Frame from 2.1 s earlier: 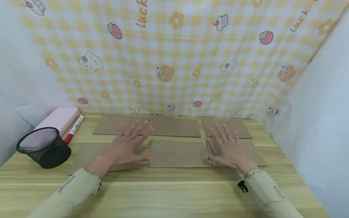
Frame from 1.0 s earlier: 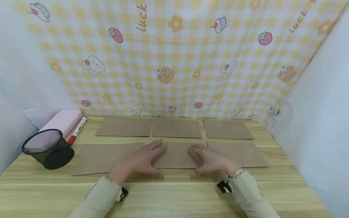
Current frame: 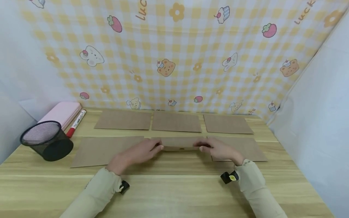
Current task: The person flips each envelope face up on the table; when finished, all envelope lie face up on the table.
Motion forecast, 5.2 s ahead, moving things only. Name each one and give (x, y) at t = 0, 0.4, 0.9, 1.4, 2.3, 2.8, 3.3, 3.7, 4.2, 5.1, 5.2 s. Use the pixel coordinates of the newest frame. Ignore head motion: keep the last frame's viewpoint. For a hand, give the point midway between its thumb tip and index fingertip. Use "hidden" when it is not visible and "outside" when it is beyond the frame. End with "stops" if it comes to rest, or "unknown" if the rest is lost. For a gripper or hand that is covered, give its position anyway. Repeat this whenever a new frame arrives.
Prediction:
brown kraft envelope: (179, 144) (179, 142) (178, 137) (175, 136) (176, 149) stops
left hand: (160, 150) (155, 142) (153, 138) (150, 131) (158, 143) (160, 145) (158, 140) (190, 147) (222, 152) (220, 147) (218, 146)
right hand: (194, 147) (200, 140) (198, 136) (198, 134) (193, 147) (195, 149) (209, 139) (242, 150) stops

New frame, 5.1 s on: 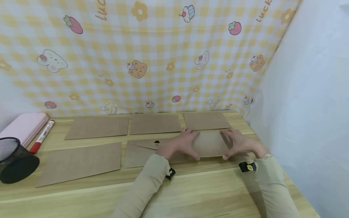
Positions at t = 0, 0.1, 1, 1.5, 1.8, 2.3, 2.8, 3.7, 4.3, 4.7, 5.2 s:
brown kraft envelope: (212, 144) (210, 143) (185, 124) (183, 126) (186, 122) (193, 121) (204, 126) (211, 144) (214, 146) stops
left hand: (199, 145) (197, 144) (167, 124) (163, 125) (160, 117) (162, 124) (177, 127) (190, 153) (192, 150) (189, 124) (190, 125)
right hand: (220, 144) (219, 144) (215, 147) (210, 133) (215, 128) (217, 127) (224, 125) (225, 146) (226, 143) (218, 122) (210, 121)

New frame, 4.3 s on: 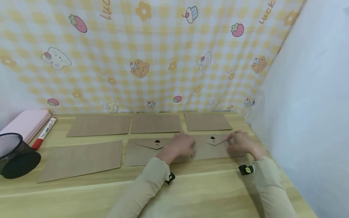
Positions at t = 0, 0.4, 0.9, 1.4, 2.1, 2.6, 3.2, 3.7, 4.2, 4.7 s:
brown kraft envelope: (207, 122) (207, 122) (204, 118) (203, 114) (187, 139) (172, 140) (158, 129) (156, 136) (156, 138) (163, 133)
left hand: (193, 150) (191, 124) (191, 125) (193, 115) (172, 141) (156, 138) (134, 129) (136, 135) (138, 137) (140, 136)
right hand: (227, 144) (219, 123) (211, 122) (211, 117) (200, 139) (199, 145) (192, 153) (193, 142) (195, 141) (195, 135)

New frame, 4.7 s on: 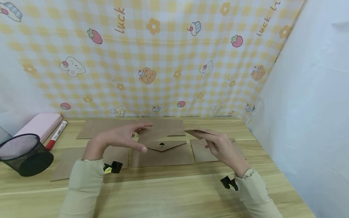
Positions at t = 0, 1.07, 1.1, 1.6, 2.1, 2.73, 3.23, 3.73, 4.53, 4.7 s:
brown kraft envelope: (172, 132) (178, 123) (178, 123) (178, 123) (180, 123) (183, 121) (196, 119) (207, 121) (208, 129) (208, 129)
left hand: (148, 137) (146, 122) (146, 122) (147, 123) (150, 126) (154, 126) (173, 126) (186, 130) (188, 133) (178, 127)
right hand: (198, 136) (202, 134) (201, 133) (198, 133) (198, 135) (202, 132) (213, 122) (225, 124) (226, 136) (226, 131)

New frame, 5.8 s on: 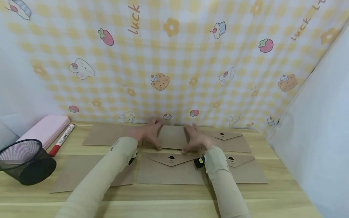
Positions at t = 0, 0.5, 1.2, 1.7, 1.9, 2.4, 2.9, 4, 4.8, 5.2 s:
brown kraft envelope: (172, 137) (169, 136) (166, 148) (167, 158) (167, 159) (170, 155) (172, 146) (173, 138) (174, 142) (174, 131)
left hand: (161, 136) (156, 134) (141, 145) (143, 155) (143, 157) (146, 148) (122, 144) (139, 137) (142, 138) (148, 133)
right hand: (181, 138) (179, 136) (191, 172) (194, 169) (194, 164) (198, 160) (202, 153) (200, 153) (196, 152) (193, 135)

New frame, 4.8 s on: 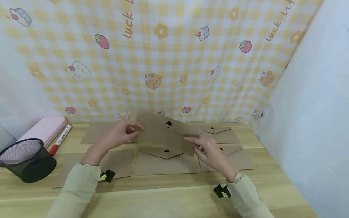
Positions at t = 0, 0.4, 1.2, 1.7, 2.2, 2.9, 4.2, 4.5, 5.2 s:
brown kraft envelope: (167, 133) (168, 125) (168, 128) (168, 131) stops
left hand: (139, 133) (143, 130) (146, 130) (144, 133) (143, 131) (115, 154) (107, 165) stops
right hand: (188, 142) (185, 129) (180, 131) (180, 133) (186, 135) (158, 143) (119, 169) (120, 171) (122, 169)

